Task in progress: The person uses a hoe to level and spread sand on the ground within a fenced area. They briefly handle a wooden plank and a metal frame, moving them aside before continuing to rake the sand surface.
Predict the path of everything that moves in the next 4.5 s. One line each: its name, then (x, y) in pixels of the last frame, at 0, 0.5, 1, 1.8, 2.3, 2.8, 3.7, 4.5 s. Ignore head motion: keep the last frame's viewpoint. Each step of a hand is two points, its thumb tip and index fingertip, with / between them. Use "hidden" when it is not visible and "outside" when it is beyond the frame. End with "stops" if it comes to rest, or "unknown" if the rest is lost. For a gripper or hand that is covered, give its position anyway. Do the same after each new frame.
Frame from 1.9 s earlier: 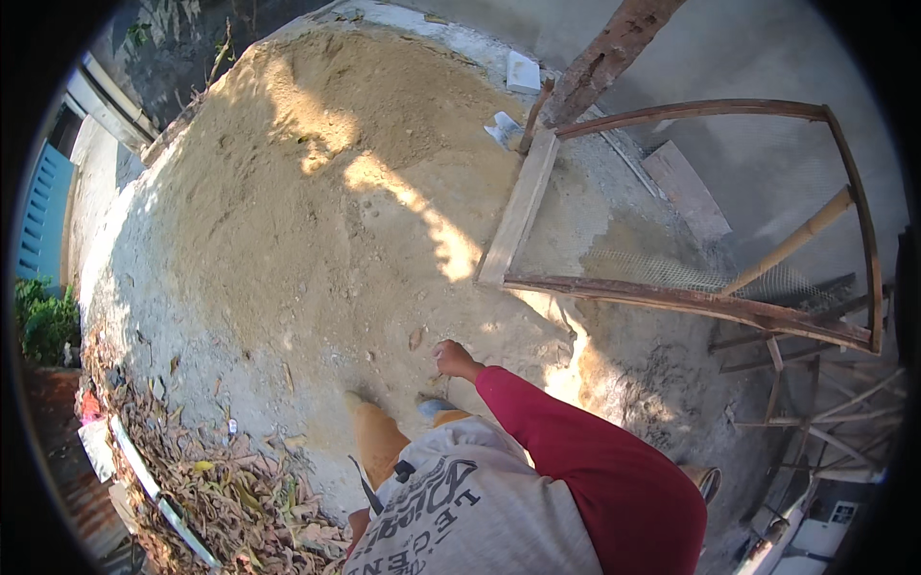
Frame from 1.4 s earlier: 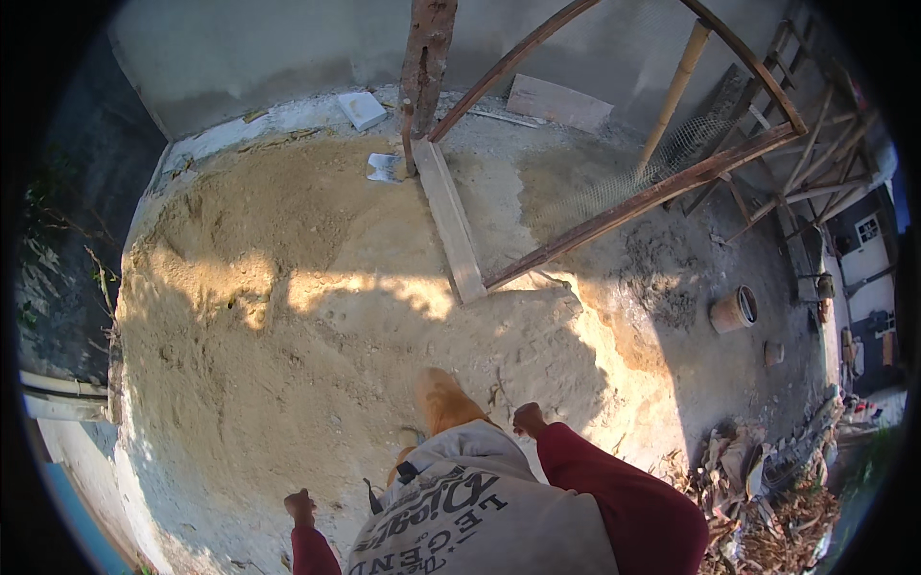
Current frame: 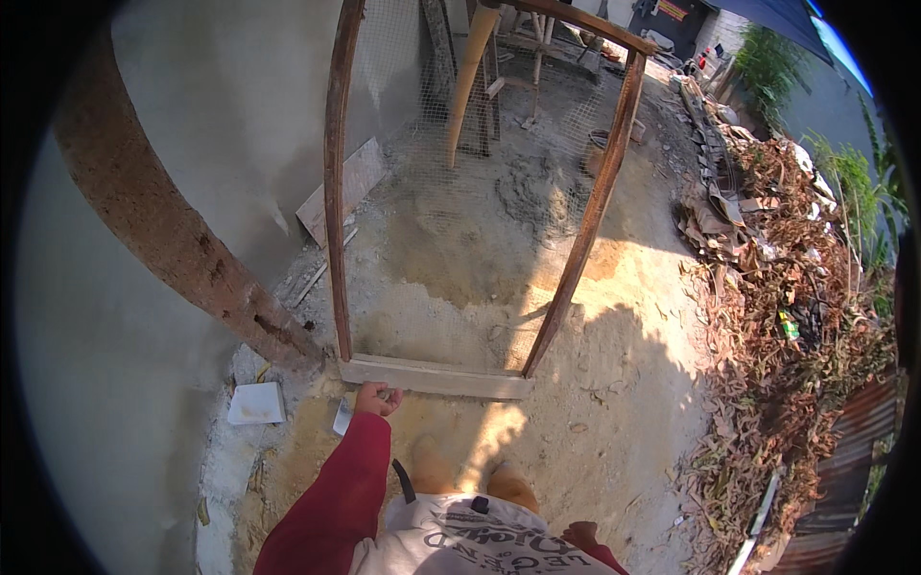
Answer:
wooden-handled metal hoe: (386, 395) (391, 413) (433, 454) (467, 516) (498, 540) (573, 522) (514, 542) (512, 537)
left hand: (379, 380)/(383, 388) (388, 412)/(387, 416) (416, 461)/(412, 461) (352, 466)/(362, 455) (413, 555)/(409, 541) (532, 554)/(532, 547) (446, 567)/(446, 558) outside
right hand: (567, 520)/(565, 526) outside (522, 574)/(523, 570) (458, 490)/(451, 493) (481, 529)/(481, 532) (562, 519)/(560, 521) (469, 541)/(473, 545) (487, 547)/(485, 549)

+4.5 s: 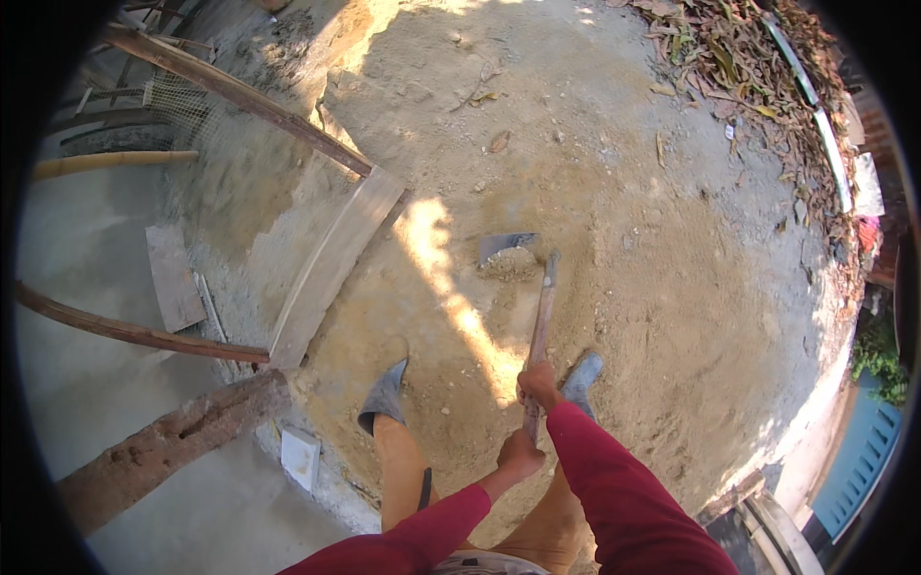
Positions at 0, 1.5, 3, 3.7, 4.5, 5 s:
wooden-handled metal hoe: (540, 336) (583, 399) (407, 568) (322, 567) (275, 538) (437, 514)
left hand: (537, 456)/(527, 447) (543, 512)/(533, 501) (249, 490)/(249, 483) (220, 513)/(226, 516) (178, 516)/(181, 510) (369, 565)/(361, 555)
right hand: (522, 380)/(523, 384) (543, 432)/(544, 436) (479, 550)/(467, 559) (386, 566)/(380, 565) (339, 525)/(338, 527) (419, 507)/(434, 497)

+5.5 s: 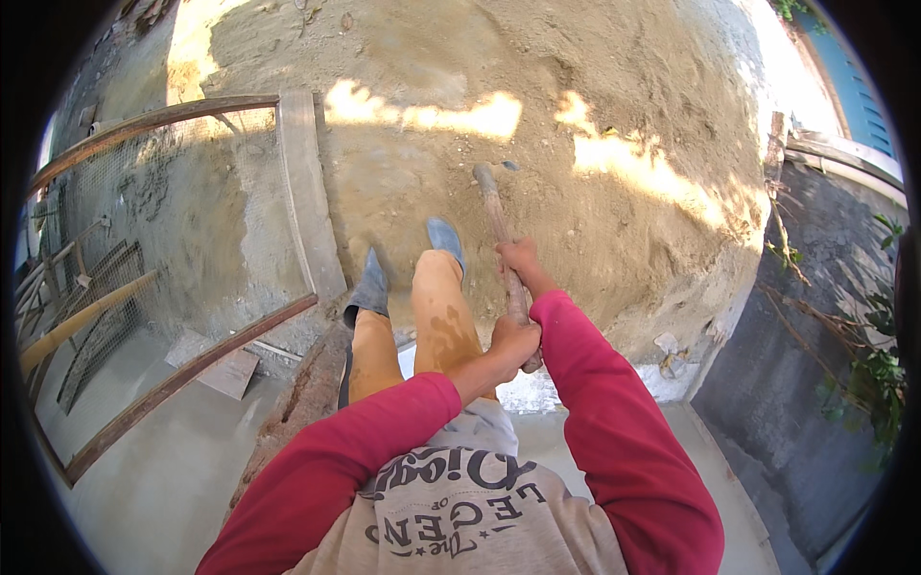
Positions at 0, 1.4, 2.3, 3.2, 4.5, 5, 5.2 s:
wooden-handled metal hoe: (504, 241) (627, 206) (94, 441) (387, 310) (593, 218) (456, 155) (237, 245)
left hand: (541, 329)/(541, 339) (676, 256)/(583, 255) (205, 531)/(195, 514) (282, 414)/(278, 404) (622, 302)/(619, 248) (236, 179)/(255, 229) (80, 359)/(96, 362)
right hand: (498, 247)/(502, 256) (655, 177)/(638, 178) unknown

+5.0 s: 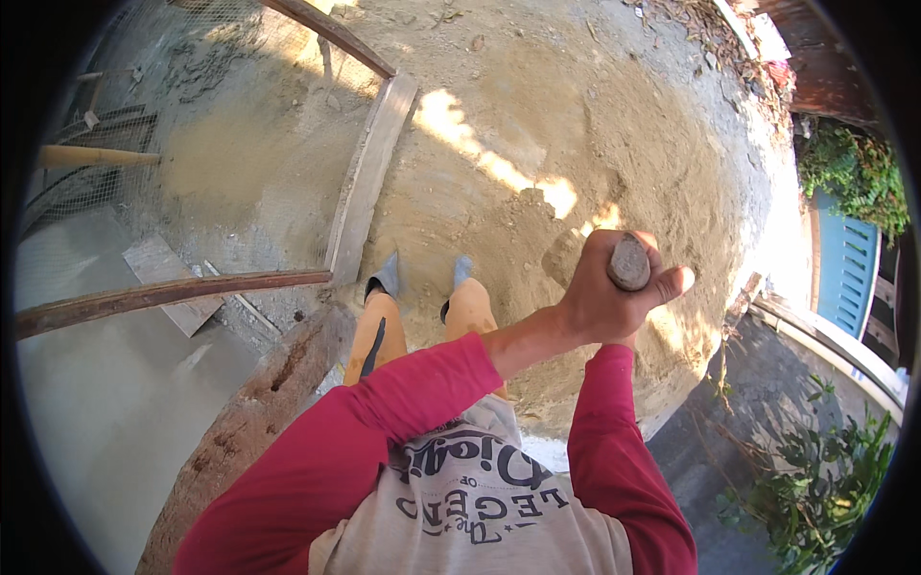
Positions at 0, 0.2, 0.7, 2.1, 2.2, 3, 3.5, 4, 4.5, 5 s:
wooden-handled metal hoe: (619, 263) (425, 219) (87, 265) (552, 295) (549, 300) (628, 300) (163, 343) (288, 275) (527, 404) (523, 469)
left hand: (683, 283)/(647, 295) (234, 230)/(245, 251) (157, 464)/(146, 440) (552, 374)/(545, 371) (551, 380)/(545, 379) (662, 319)/(626, 340) (154, 547)/(150, 526) (263, 424)/(250, 411) (397, 425)/(374, 424) (421, 478)/(392, 443)
right hand: (623, 275)/(620, 277) (513, 211)/(515, 212) (116, 71)/(119, 76) (538, 298)/(542, 296) (533, 309)/(536, 308) (623, 309)/(622, 296) (257, 137)/(260, 137) (350, 83)/(356, 95) (606, 364)/(607, 366) (579, 455)/(577, 457)

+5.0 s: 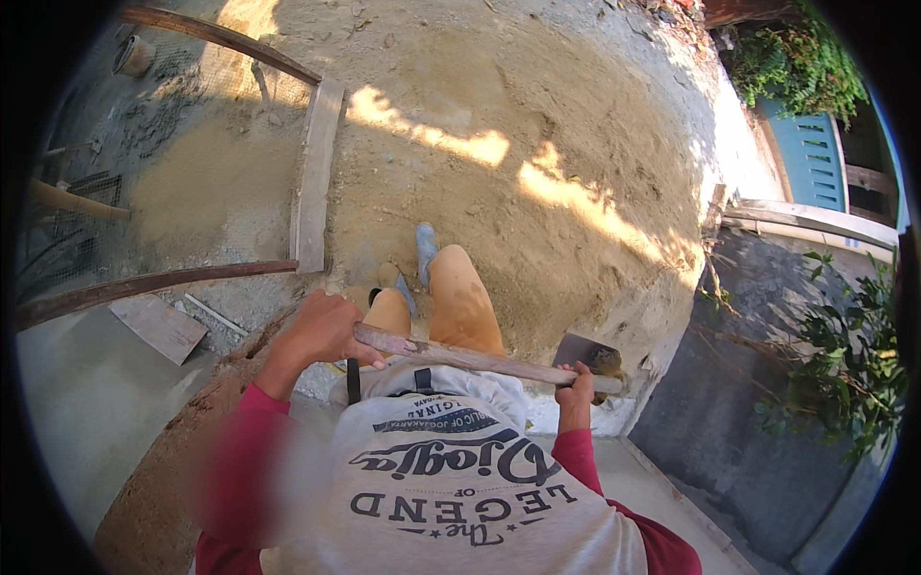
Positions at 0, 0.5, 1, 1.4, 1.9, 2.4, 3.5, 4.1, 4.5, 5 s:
wooden-handled metal hoe: (511, 368) (552, 352) (542, 186) (445, 157) (443, 202) (488, 201) (551, 118) (217, 140) (431, 200) (448, 222)
left hand: (380, 365)/(346, 335) (394, 361)/(393, 341) (531, 300)/(519, 293) (503, 216)/(500, 217) (510, 248)/(505, 252) (546, 221)/(545, 229) (533, 24)/(526, 44) (261, 447)/(238, 434) (428, 383)/(403, 388) (486, 318)/(475, 319)
right hand: (580, 362)/(578, 366) (620, 340)/(620, 345) (538, 166)/(542, 168) (436, 160)/(439, 155) (449, 213)/(447, 197) (482, 218)/(484, 219) (592, 161)/(585, 158) outside (436, 120)/(438, 119) (434, 205)/(439, 197)

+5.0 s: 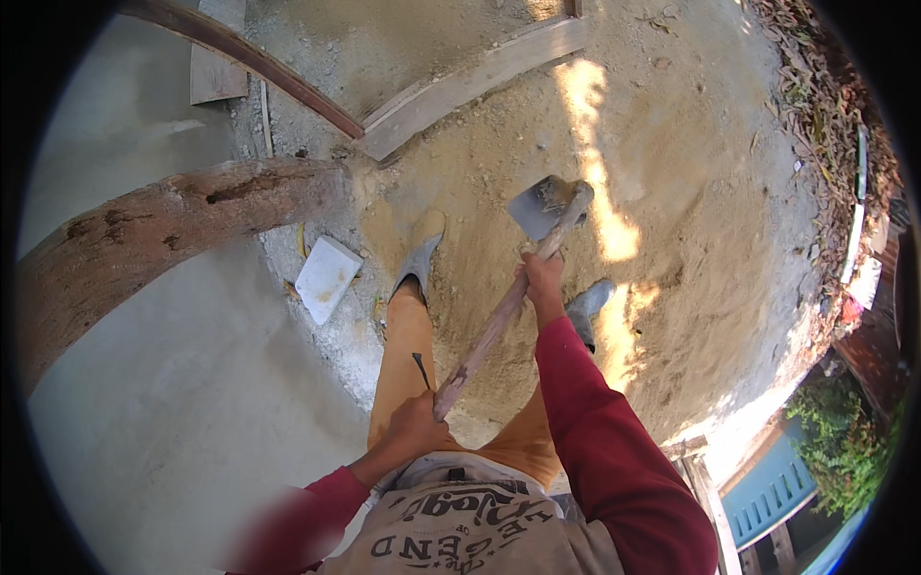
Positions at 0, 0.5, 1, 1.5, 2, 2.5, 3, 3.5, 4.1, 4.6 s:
wooden-handled metal hoe: (518, 292) (496, 278) (570, 333) (696, 437) (610, 218) hidden (524, 350) (682, 282) (617, 344) (711, 427)
left hand: (441, 421)/(433, 405) (496, 385)/(490, 385) (568, 431)/(562, 417) (722, 530)/(718, 511) unknown
right hand: (527, 250)/(540, 246) (492, 263)/(507, 258) (555, 300)/(555, 301) (687, 404)/(679, 396) (682, 232)/(678, 224) unknown

